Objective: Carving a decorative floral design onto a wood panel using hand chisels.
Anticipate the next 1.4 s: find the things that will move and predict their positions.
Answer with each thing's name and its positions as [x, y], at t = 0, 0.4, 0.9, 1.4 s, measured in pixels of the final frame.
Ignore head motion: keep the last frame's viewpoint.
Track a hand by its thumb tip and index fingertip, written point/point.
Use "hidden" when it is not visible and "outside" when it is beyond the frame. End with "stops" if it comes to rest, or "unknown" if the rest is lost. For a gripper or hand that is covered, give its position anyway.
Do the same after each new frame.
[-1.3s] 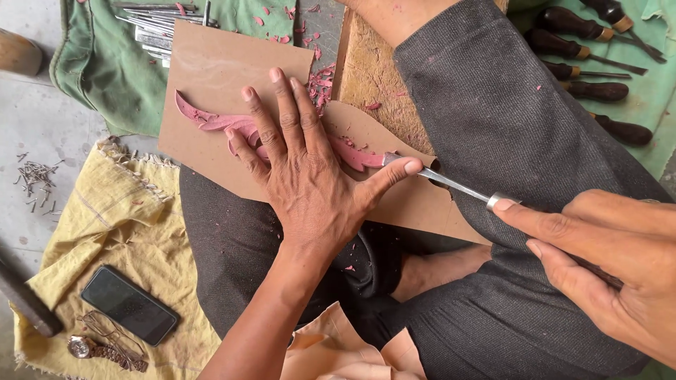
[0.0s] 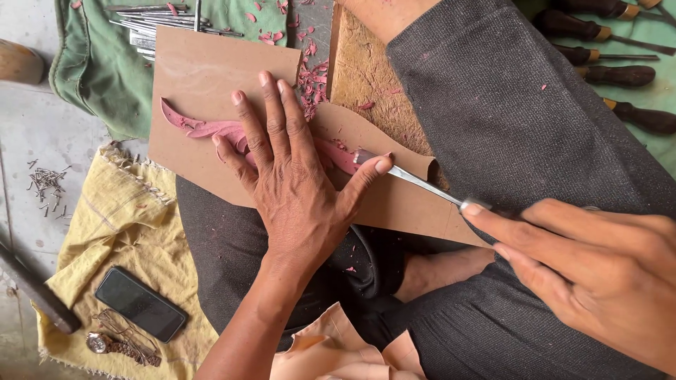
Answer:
right hand: [503, 252]/[472, 209] [518, 247]/[494, 206] [511, 259]/[486, 217] [511, 261]/[481, 221]

